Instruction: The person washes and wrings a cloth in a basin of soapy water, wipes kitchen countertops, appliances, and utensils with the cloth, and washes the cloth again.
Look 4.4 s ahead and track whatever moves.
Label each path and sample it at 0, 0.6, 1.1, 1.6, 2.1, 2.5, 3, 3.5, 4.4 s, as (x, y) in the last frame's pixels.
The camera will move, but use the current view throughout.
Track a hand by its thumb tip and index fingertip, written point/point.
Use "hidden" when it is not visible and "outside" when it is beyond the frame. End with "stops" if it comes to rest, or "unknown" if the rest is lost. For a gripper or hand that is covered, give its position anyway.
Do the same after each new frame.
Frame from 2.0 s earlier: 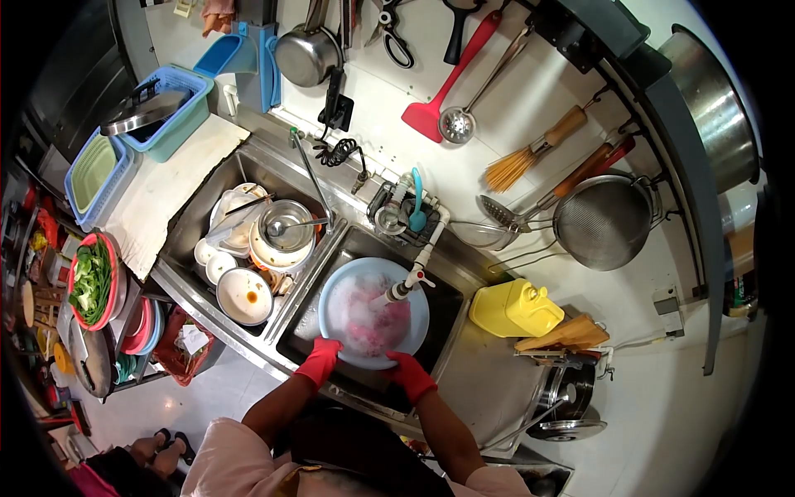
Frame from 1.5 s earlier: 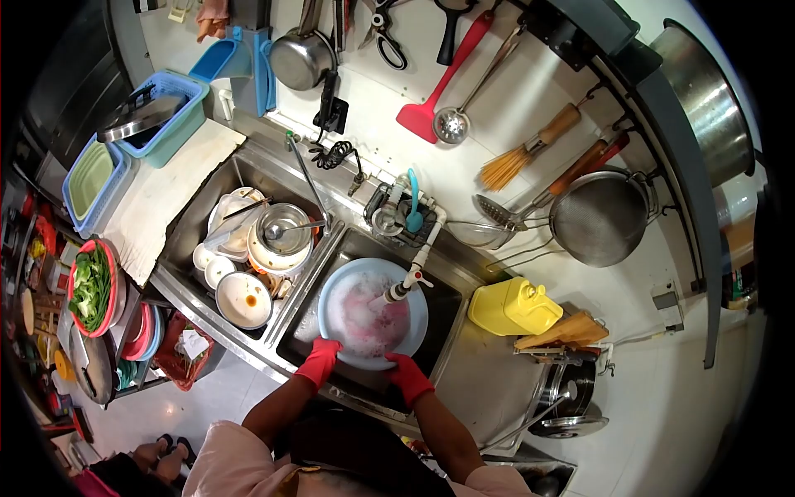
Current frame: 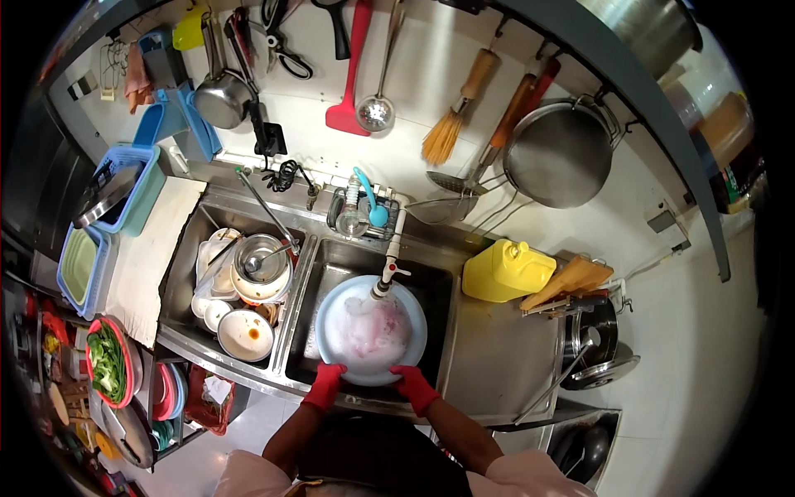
light blue plastic basin: (371, 331) (380, 370) (355, 386) (352, 395) (354, 402) (355, 405) (357, 409) (365, 432) outside
left hand: (345, 364)/(341, 357) (356, 415)/(352, 408) (344, 437)/(336, 426) (341, 441)/(337, 435) (337, 443)/(329, 434) (331, 442)/(326, 432) (322, 439)/(321, 428) (316, 439)/(316, 431) (406, 487)/(406, 478)
right hand: (393, 367)/(389, 361) (415, 405)/(412, 395) (412, 290)/(422, 275) (373, 287)/(383, 285) (395, 374)/(396, 366) (400, 391)/(398, 383) (403, 408)/(401, 397) (408, 452)/(411, 439) outside

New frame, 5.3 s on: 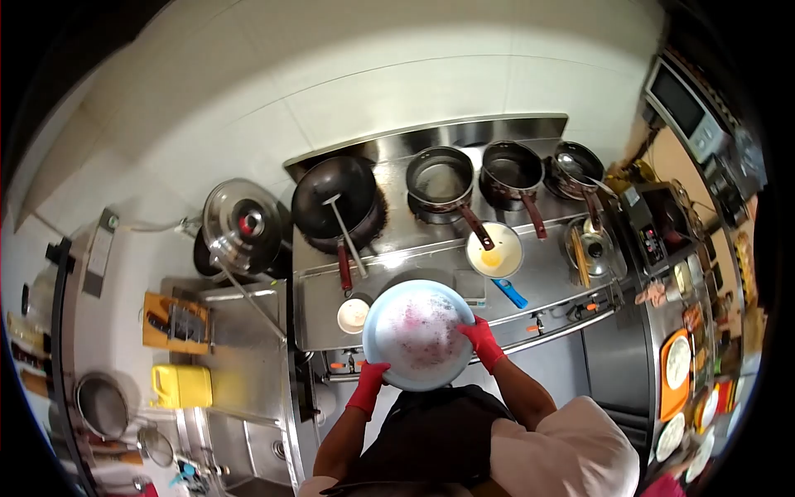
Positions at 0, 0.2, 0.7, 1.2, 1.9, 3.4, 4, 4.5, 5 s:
light blue plastic basin: (419, 334) (417, 322) (409, 310) stops
pink cleaning cloth: (422, 328) (422, 328) (422, 328) (422, 328) (402, 312) (399, 310) (391, 294) (396, 308) (386, 291)
left hand: (388, 363)/(383, 355) (382, 343)/(379, 336) (369, 323)/(364, 306) (365, 323)/(351, 304) (400, 310)/(396, 313) (396, 304)/(393, 306) (398, 293)/(407, 301) (393, 301)/(387, 303) (400, 297)/(406, 306)
right hand: (456, 325)/(458, 316) (456, 317)/(459, 311) (449, 313)/(454, 313) (448, 301)/(455, 290) (413, 304)/(424, 299) (410, 304)/(431, 303) (398, 295)/(398, 306) (401, 307)/(397, 311) (391, 291)/(392, 305)

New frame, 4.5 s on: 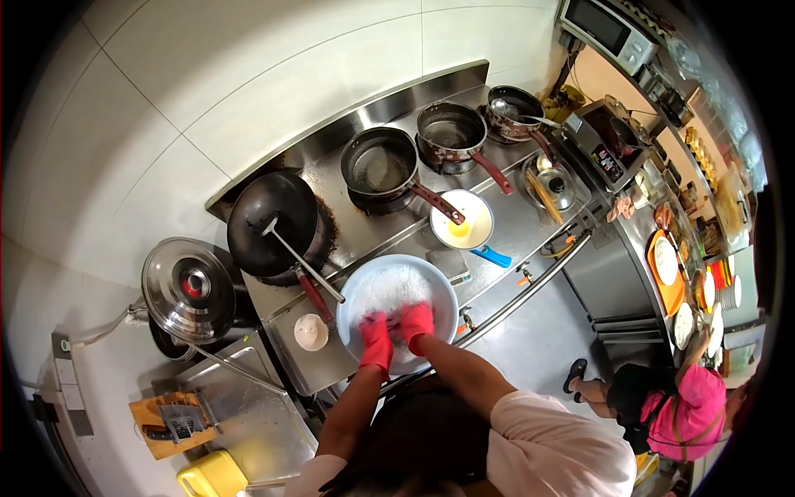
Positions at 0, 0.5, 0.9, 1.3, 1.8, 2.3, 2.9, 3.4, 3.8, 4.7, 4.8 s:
pink cleaning cloth: (395, 326) (381, 315) (387, 321) (386, 323) (390, 311) (393, 314) (391, 311) (396, 301) stops
left hand: (377, 311)/(371, 313) (383, 304)/(393, 310) (368, 308)/(378, 311) (376, 309)/(390, 305) (396, 312)/(394, 301) (371, 304)/(369, 298) (403, 319)/(405, 314) (402, 314)/(399, 305) (384, 304)/(384, 294) (377, 302)/(371, 279) (369, 304)/(371, 286)
right hand: (390, 314)/(387, 319) (378, 307)/(383, 319) (404, 306)/(408, 308) (383, 320)/(385, 309) (398, 293)/(393, 293) (383, 297)/(378, 287) (381, 284)/(374, 282) (390, 283)/(387, 286) (391, 298)/(387, 292) (409, 292)/(408, 284) (419, 282)/(414, 279)

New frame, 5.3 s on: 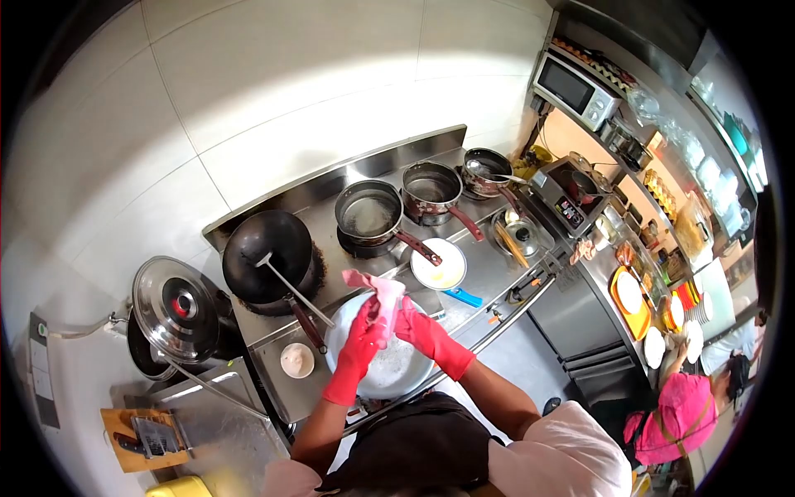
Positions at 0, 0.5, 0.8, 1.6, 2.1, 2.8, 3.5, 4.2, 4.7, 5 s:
pink cleaning cloth: (383, 298) (409, 296) (404, 308) (510, 284) (583, 303) (584, 258) (611, 263) (605, 258) (585, 242) (605, 261)
crumpled peach rag: (584, 251) (584, 251) (584, 251) (584, 251) (584, 251) (584, 251) (584, 251) (583, 260) (576, 269) (589, 257)
left hand: (384, 321)/(377, 297) (354, 314)/(359, 305) (383, 306)/(400, 297) (536, 305)/(540, 289) (563, 286)/(576, 293) (584, 265)/(580, 262) (582, 261)/(575, 255) (587, 259)/(585, 255) (583, 267)/(577, 263) (596, 255)/(592, 249)
right hand: (404, 302)/(385, 304) (403, 310)/(397, 300) (382, 317)/(392, 315) (493, 289)/(472, 283) (595, 303)/(582, 289) (588, 266)/(586, 255) (603, 262)/(611, 259) (597, 260)/(600, 250) (582, 249)/(581, 240) (598, 267)/(601, 256)

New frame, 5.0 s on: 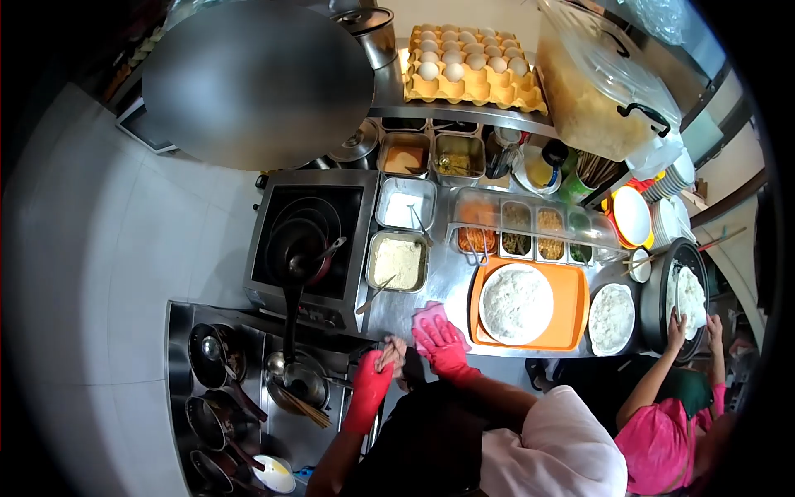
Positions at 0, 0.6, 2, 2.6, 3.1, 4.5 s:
pink cleaning cloth: (431, 323) (440, 345) (289, 329) (358, 341) (345, 181) (308, 259)
crumpled peach rag: (393, 354) (449, 284) (420, 301) stops
dark saucepan with black handle: (298, 252) (298, 252) (298, 252) (298, 252) (295, 250) (242, 334)
steel sauce ladle: (323, 255) (323, 255) (323, 255) (323, 255) (323, 255) (246, 313)
left hand: (393, 365)/(383, 355) (435, 329)/(420, 304) (322, 444)/(315, 434) (260, 372)/(274, 357) (297, 318)/(302, 320) (273, 393)/(279, 395)
right hand: (419, 352)/(415, 330) (420, 366)/(414, 347) (294, 337)/(284, 327) (369, 327)/(362, 316) (345, 184)/(347, 173) (328, 291)/(307, 276)

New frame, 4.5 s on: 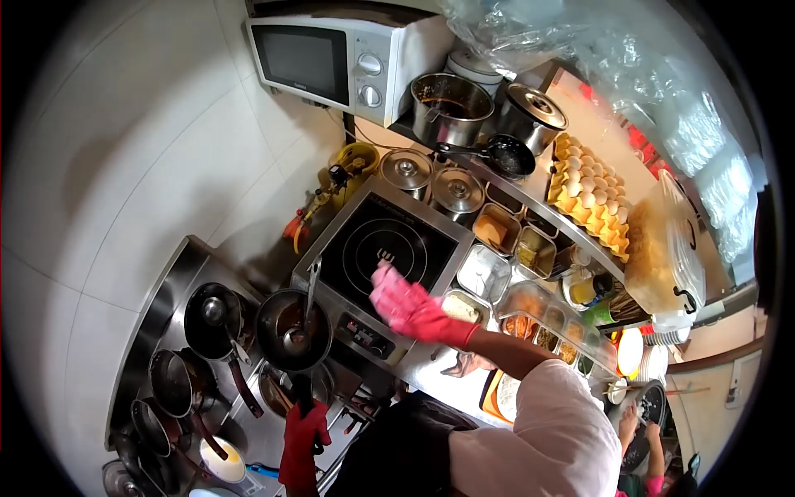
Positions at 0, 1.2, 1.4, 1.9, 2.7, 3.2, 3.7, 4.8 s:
pink cleaning cloth: (390, 286) (316, 261) (349, 295) (349, 286) (370, 242) (348, 202) (409, 207) (281, 297)
dark saucepan with black handle: (293, 331) (280, 334) (279, 333) (276, 334) (278, 339) (279, 353) (283, 355) (269, 390)
steel sauce ladle: (306, 311) (290, 311) (291, 311) (289, 309) (291, 319) (290, 330) (297, 331) (279, 360)
left hand: (321, 409)/(323, 411) (315, 409)/(317, 413) (314, 407)/(316, 411) (310, 407)/(312, 411) (312, 413)/(314, 418) (318, 421)/(321, 426) (321, 424)/(323, 430) (310, 457)/(312, 459)
right hand: (396, 324)/(383, 301) (316, 292)/(302, 271) (367, 332)/(347, 316) (364, 324)/(347, 306) (372, 259)/(367, 235) (340, 217)/(338, 202) (408, 231)/(405, 209) (294, 288)/(273, 273)

